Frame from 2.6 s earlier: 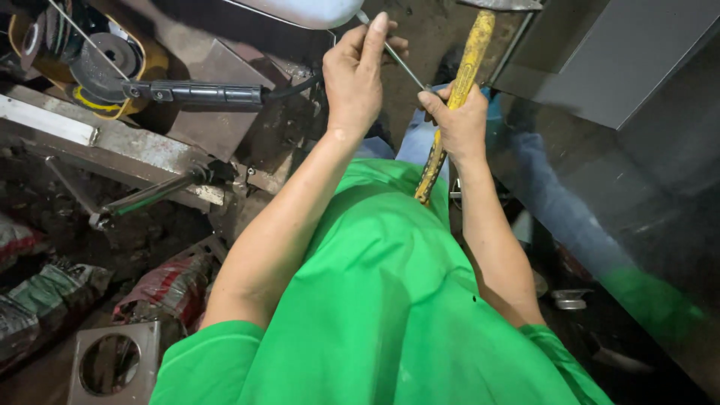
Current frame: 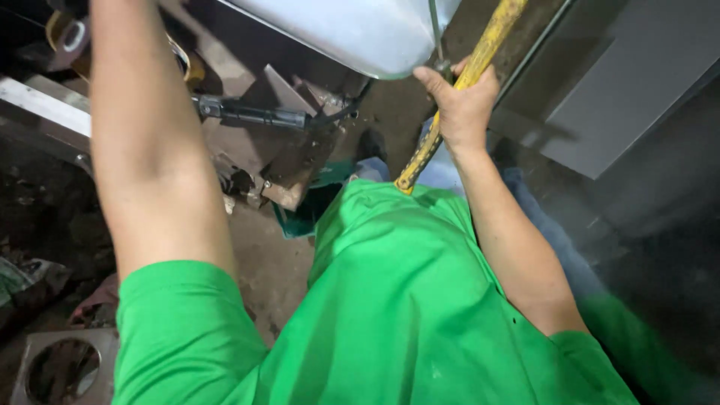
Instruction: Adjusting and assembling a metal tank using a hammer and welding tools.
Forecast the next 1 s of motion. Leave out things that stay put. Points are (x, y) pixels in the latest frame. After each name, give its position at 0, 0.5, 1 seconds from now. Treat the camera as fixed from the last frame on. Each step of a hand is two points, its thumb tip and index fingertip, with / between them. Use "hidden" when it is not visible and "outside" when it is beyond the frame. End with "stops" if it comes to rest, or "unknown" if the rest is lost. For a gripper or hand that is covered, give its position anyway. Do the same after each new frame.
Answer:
hammer with yellow handle: (478, 62) (518, 102) (509, 110)
screwdriver with green handle: (439, 51) (470, 93) (458, 102)
right hand: (422, 66)/(461, 67) (483, 108)/(497, 118) (468, 117)/(484, 126)

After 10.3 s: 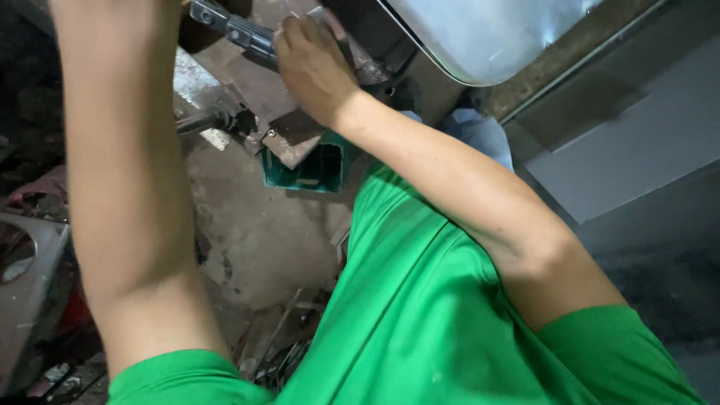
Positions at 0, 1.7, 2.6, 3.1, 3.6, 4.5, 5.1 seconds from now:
black welding electrode holder with rod: (253, 39) (663, 290) (584, 261) (571, 263) (570, 264) (564, 254) (555, 253)
right hand: (291, 64)/(282, 36) (647, 313)/(645, 255) (566, 276)/(550, 266) (547, 275)/(547, 261) (545, 276)/(544, 263) (542, 271)/(538, 255) (536, 266)/(532, 248)

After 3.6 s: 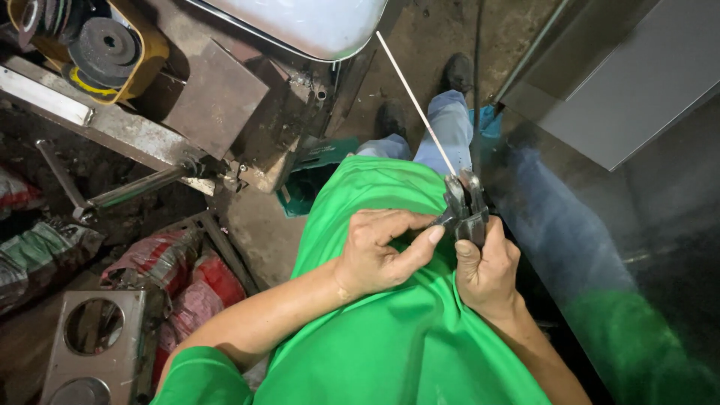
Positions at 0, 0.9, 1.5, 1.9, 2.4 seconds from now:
black welding electrode holder with rod: (468, 218) (459, 210) (444, 213) (416, 202) (53, 154)
left hand: (436, 232)/(434, 222) (429, 230)/(425, 221) (409, 230)/(409, 217) (375, 225)/(372, 215) (151, 188)/(137, 172)
right hand: (455, 239)/(468, 223) (448, 235)/(459, 217) (435, 233)/(444, 212) (405, 226)/(417, 185) (113, 160)/(62, 132)

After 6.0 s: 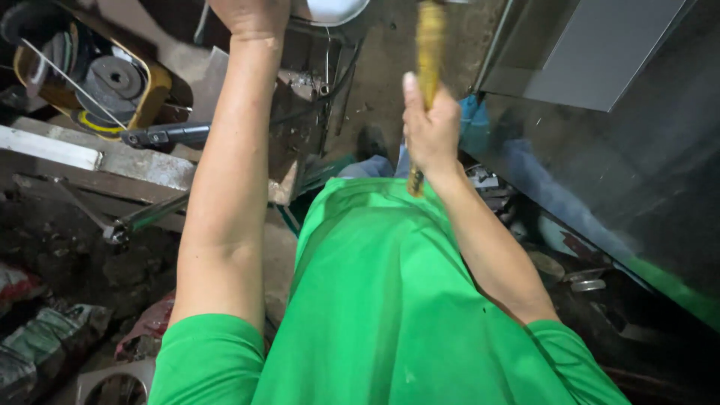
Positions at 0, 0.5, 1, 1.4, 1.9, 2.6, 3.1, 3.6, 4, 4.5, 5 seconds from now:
hammer with yellow handle: (429, 70) (423, 76) (433, 64) (416, 61) (420, 73) (418, 88) (419, 85) (421, 89) (418, 87) (424, 89) (428, 91)
screwdriver with green handle: (204, 20) (204, 20) (163, 56) (123, 91) (174, 139) (186, 100) (180, 103) (175, 95) (202, 99) (268, 134) (279, 117)
right hand: (406, 81)/(410, 107) (399, 78)/(405, 100) (412, 76)/(419, 102) (395, 77)/(407, 102) (398, 90)/(410, 108) (395, 101)/(405, 116) (395, 102)/(406, 117) (397, 103)/(408, 121) (393, 103)/(405, 119) (396, 97)/(409, 113) (402, 100)/(413, 116)

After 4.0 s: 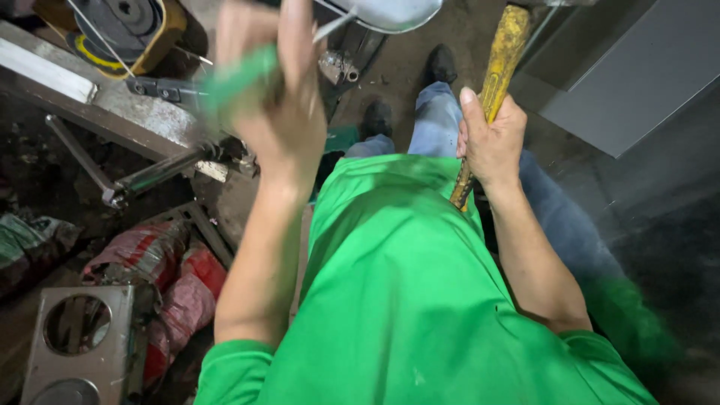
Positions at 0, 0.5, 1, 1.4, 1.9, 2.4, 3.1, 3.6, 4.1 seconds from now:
hammer with yellow handle: (497, 79) (502, 81) (505, 84) (526, 63) (486, 81) (457, 94) (489, 89) (503, 87) (508, 82)
screwdriver with green handle: (287, 54) (332, 104) (338, 88) (352, 35) hidden hidden (350, 5) (355, 15) (359, 25)
left hand: (305, 39)/(287, 27) (331, 127)/(358, 94) (338, 88)/(348, 85) (356, 57)/(344, 7) (365, 49)/(371, 11) (375, 46)/(384, 14) (336, 7)/(326, 9) unknown
right hand: (466, 92)/(473, 110) (471, 85)/(478, 104) (475, 89)/(482, 108) (508, 49)/(515, 71) (539, 26)/(532, 27) (434, 96)/(438, 123) (459, 96)/(463, 124) (468, 92)/(474, 118) (468, 92)/(474, 116)

